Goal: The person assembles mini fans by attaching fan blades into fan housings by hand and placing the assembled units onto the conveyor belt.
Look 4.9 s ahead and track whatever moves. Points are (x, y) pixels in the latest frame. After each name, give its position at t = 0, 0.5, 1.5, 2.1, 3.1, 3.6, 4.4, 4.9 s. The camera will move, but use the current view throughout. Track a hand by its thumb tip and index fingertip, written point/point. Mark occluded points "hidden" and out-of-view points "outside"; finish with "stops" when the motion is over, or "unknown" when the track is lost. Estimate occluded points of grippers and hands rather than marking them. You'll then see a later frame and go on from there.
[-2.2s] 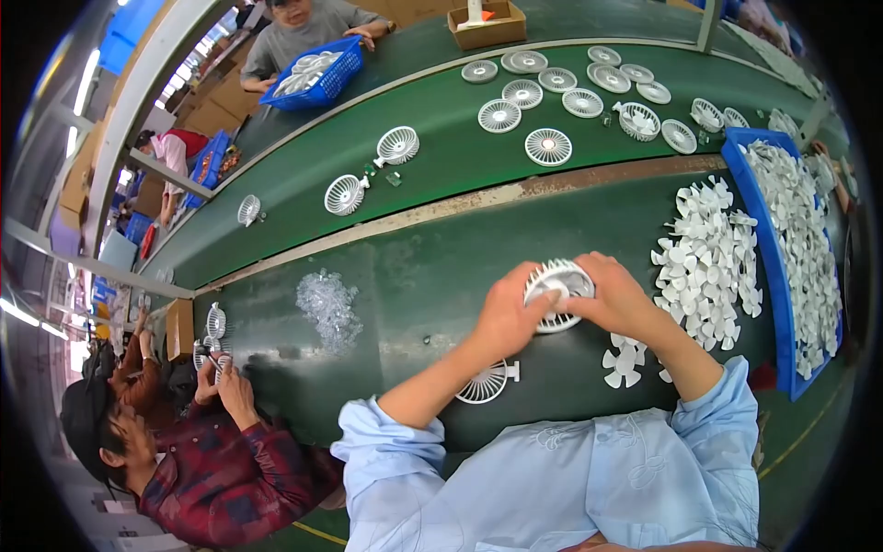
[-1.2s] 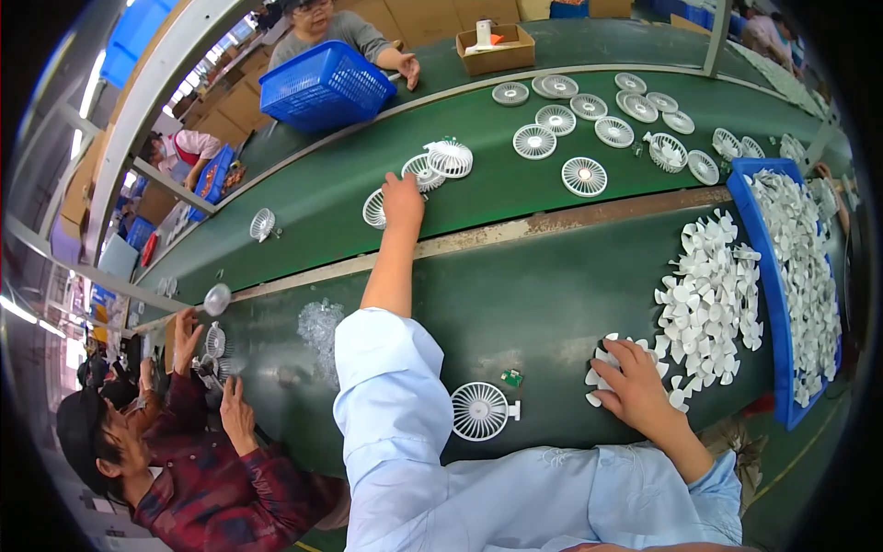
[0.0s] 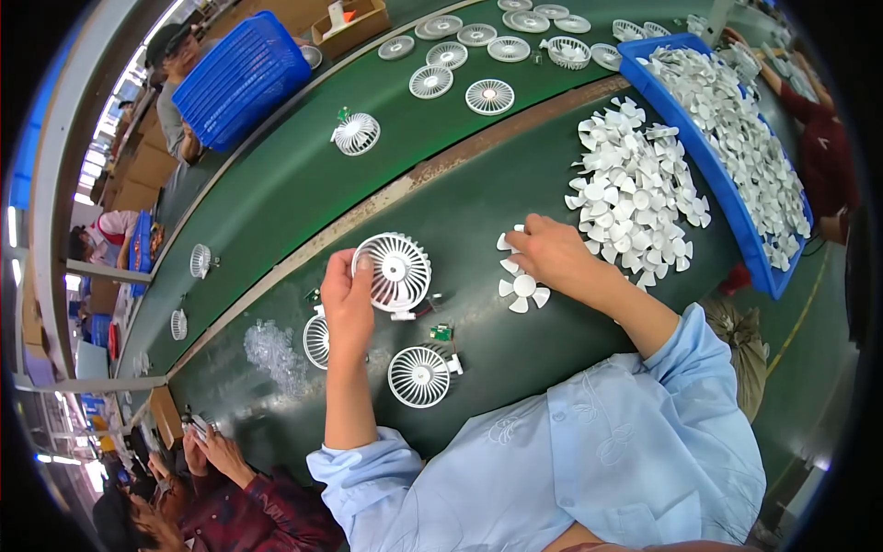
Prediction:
white fan housing: (392, 272) (411, 275) (446, 298) (331, 147) stops
white fan blade: (516, 246) (507, 232) (464, 290) hidden (327, 145) stops
white fan blade: (523, 286) (523, 286) (523, 286) (497, 294) (382, 286) (382, 286) (504, 293) (494, 303)
left hand: (364, 258)/(374, 256) (408, 263)/(426, 259) (463, 292)/(452, 276) (338, 176)/(352, 154) (117, 528)/(216, 499) unknown
right hand: (520, 261)/(515, 242) (524, 246)/(512, 221) (481, 300)/(474, 265) (511, 309)/(499, 286) (696, 408)/(669, 422) (779, 457)/(772, 475) (526, 304)/(507, 288) (519, 300)/(497, 293)

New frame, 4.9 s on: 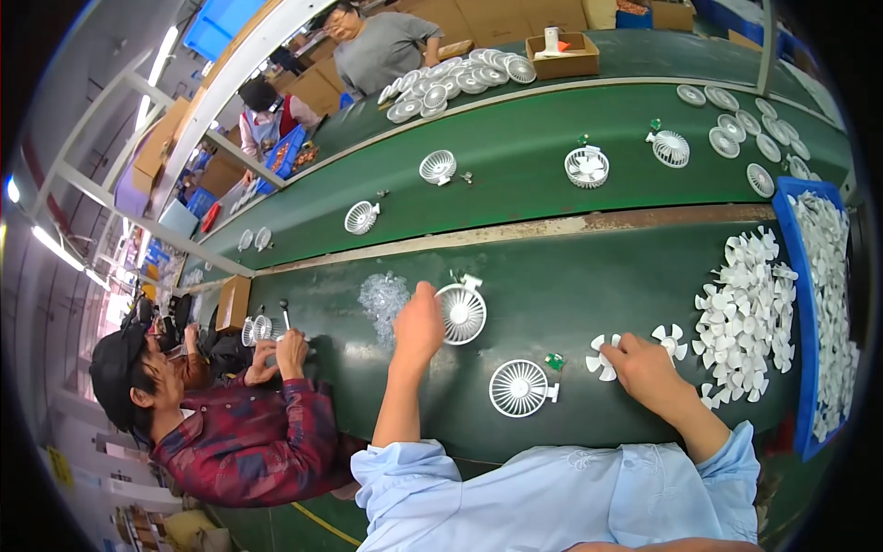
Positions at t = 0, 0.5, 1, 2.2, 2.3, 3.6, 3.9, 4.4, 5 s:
white fan housing: (459, 313) (585, 270) (578, 282) (600, 278) (596, 257) (631, 126) stops
white fan housing: (437, 167) (437, 167) (437, 167) (437, 167) (437, 167) (545, 283) (548, 294) (589, 280) (601, 289)
white fan blade: (606, 357) (609, 359) (610, 350) (600, 280) (597, 260) (631, 126) stops
white fan blade: (669, 342) (669, 342) (669, 342) (669, 342) (669, 342) (669, 342) (663, 344) (661, 337) (646, 353)
left hand: (443, 298)/(437, 298) (575, 260)/(592, 263) (576, 278)/(582, 271) (601, 275)/(600, 269) (598, 250)/(599, 246) (515, 281)/(508, 263) (525, 275)/(517, 272) (564, 270)/(572, 274) (579, 290)/(582, 284)
right hand: (626, 365)/(613, 350) (629, 363)/(618, 346) (621, 369)/(622, 341) (616, 315)/(622, 291) (616, 317)/(622, 293) (637, 364)/(638, 344) (655, 363)/(661, 339) (685, 341)/(688, 319) (646, 372)/(649, 347)

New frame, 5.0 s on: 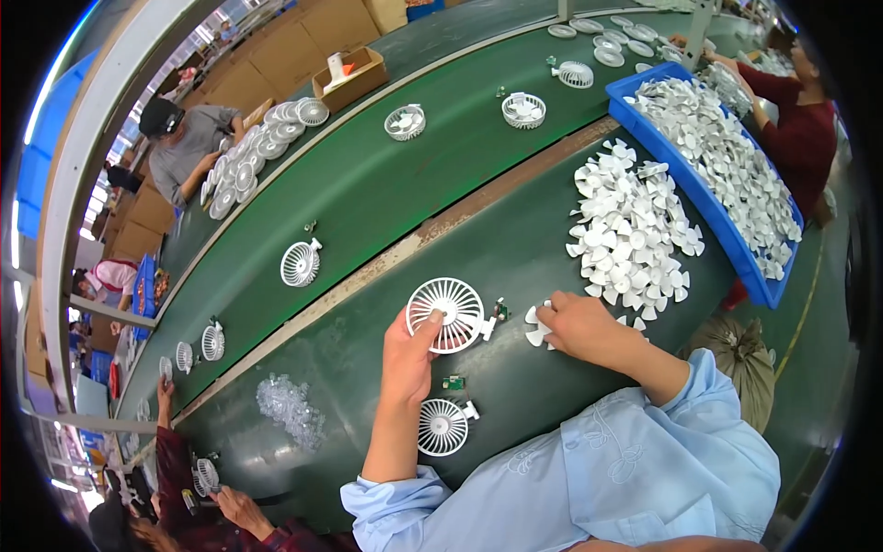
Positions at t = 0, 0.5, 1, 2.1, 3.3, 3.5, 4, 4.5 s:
white fan housing: (444, 315) (446, 328) (451, 352) (548, 110) stops
white fan housing: (299, 264) (299, 264) (299, 264) (456, 309) (438, 332) (451, 324) (521, 339) (480, 140)
white fan blade: (542, 326) (457, 321) (464, 342) (548, 108) stops
white fan blade: (632, 326) (632, 326) (632, 326) (603, 338) (453, 331) (462, 320) (511, 335) (481, 138)
left hand: (438, 311)/(440, 302) (445, 307)/(464, 302) (477, 331)/(467, 315) (430, 303)/(422, 285) (452, 310)/(475, 309) (469, 319)/(470, 307) (478, 339)/(467, 323) (412, 404)/(403, 389)
right hand: (555, 339)/(544, 317) (485, 331)/(469, 306) (494, 332)/(487, 295) (603, 356)/(597, 333) (492, 339)/(482, 315) (488, 340)/(475, 311) (493, 347)/(497, 325) (551, 218)/(549, 195)

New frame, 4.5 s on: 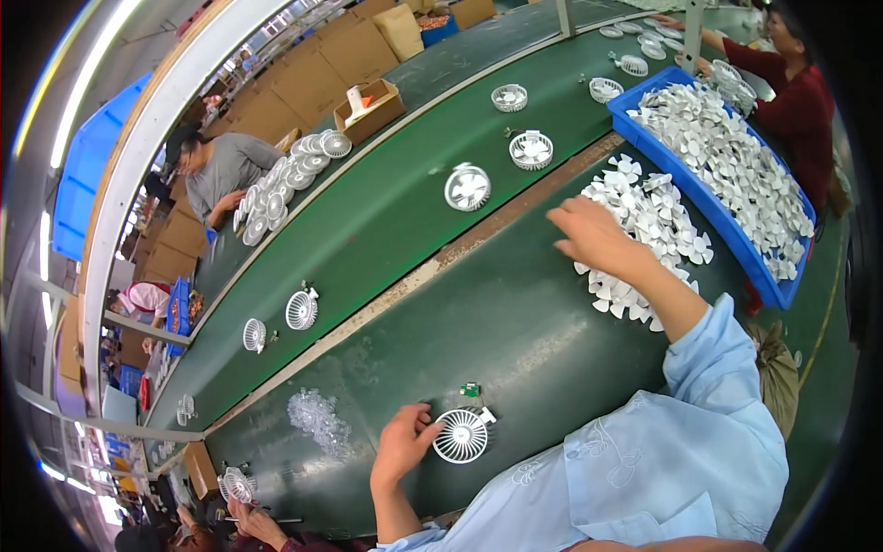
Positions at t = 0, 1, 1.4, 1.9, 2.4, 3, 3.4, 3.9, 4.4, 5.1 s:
white fan housing: (459, 435) (444, 320) (451, 324) (471, 328) (477, 329) (560, 133) stops
white fan housing: (301, 309) (301, 309) (301, 309) (301, 309) (301, 309) (301, 309) (301, 309) (363, 248) (402, 335) (457, 339)
white fan housing: (254, 334) (254, 334) (254, 334) (254, 334) (254, 334) (254, 334) (291, 296) (339, 271) (363, 356) (368, 363)
white fan blade: hidden (530, 323) (523, 327) (471, 330) (480, 327) (560, 133) stops
white fan blade: hidden hidden hidden hidden hidden (531, 325) (529, 329) (527, 333) (529, 331) (515, 346)
left hand: (432, 416)/(424, 403) (449, 314)/(454, 304) (458, 318)/(459, 306) (460, 316)/(475, 309) (481, 326)/(476, 309) (402, 302)/(384, 287) (321, 302)/(309, 288) (368, 269)/(372, 261) (399, 360)/(395, 338) (456, 322)/(464, 324)
right hand: (559, 240)/(556, 218) (559, 324)/(532, 312) (543, 329)/(535, 313) (500, 343)/(484, 319) (505, 323)/(501, 293) (504, 268)/(505, 257) (544, 355)/(530, 333) (541, 349)/(525, 327) (542, 346)/(529, 324) (535, 358)/(527, 330)

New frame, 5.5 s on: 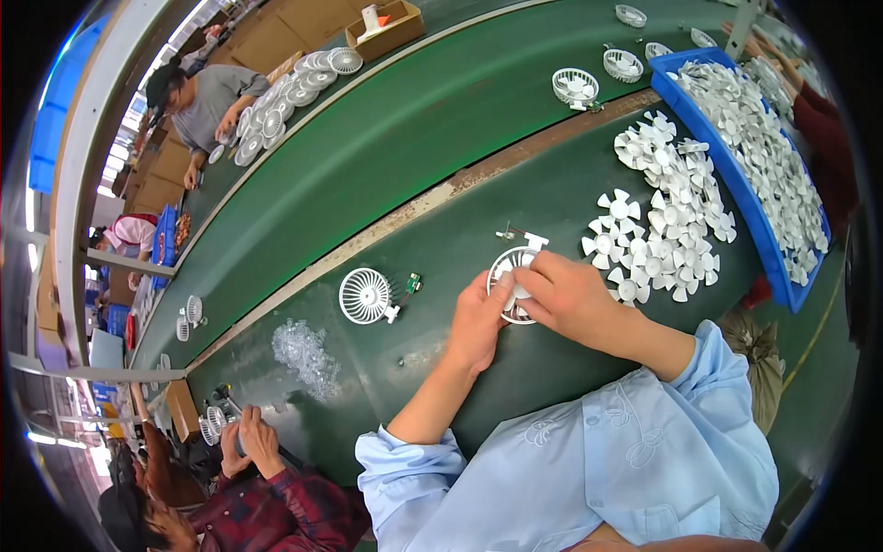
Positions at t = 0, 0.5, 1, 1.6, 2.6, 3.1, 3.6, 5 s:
white fan housing: (519, 286) (544, 305) (509, 146) (517, 77) stops
white fan housing: (364, 295) (364, 295) (364, 295) (424, 287) (480, 266) (481, 268) (477, 263) (529, 282)
white fan blade: (520, 288) (537, 299) (502, 149) (519, 79) stops
white fan blade: hidden hidden (606, 252) (596, 228) (559, 272) (558, 298) (550, 304) (527, 280)
left hand: (502, 272)/(515, 269) (529, 295)/(522, 278) (421, 264)/(398, 240) (398, 273)/(395, 269) (483, 254)/(480, 242) (486, 255)/(485, 241) (483, 255)/(482, 245) (521, 285)/(513, 265)
right hand: (530, 301)/(520, 275) (542, 305)/(541, 274) (536, 190)/(533, 177) (585, 262)/(577, 241) (578, 283)/(565, 257) (574, 294)/(564, 273) (575, 319)/(561, 297) (535, 293)/(531, 258)

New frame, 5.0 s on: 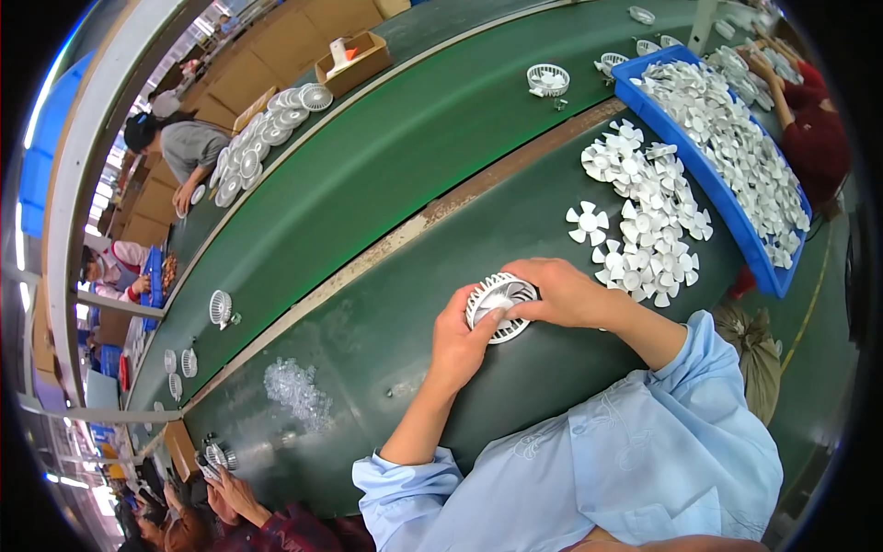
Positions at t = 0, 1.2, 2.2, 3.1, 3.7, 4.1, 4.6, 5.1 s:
white fan housing: (499, 306) (593, 98) stops
white fan blade: (498, 305) (594, 99) stops
white fan blade: (588, 222) (556, 237) (516, 300) (525, 331) (529, 313) (514, 313) (481, 292) (468, 281)
left hand: (499, 308)/(489, 289) (582, 332)/(588, 307) (393, 348)/(365, 336) (382, 350)/(359, 338) (388, 352)/(365, 341) (385, 344)/(362, 334) (393, 347)/(374, 337) (448, 266)/(440, 259)
right hand: (513, 314)/(506, 280) (554, 260)/(548, 251) (540, 305)/(523, 294) (534, 327)/(517, 316) (531, 310)/(523, 292) (521, 309)/(513, 299) (484, 291)/(480, 281) (464, 284)/(461, 273)

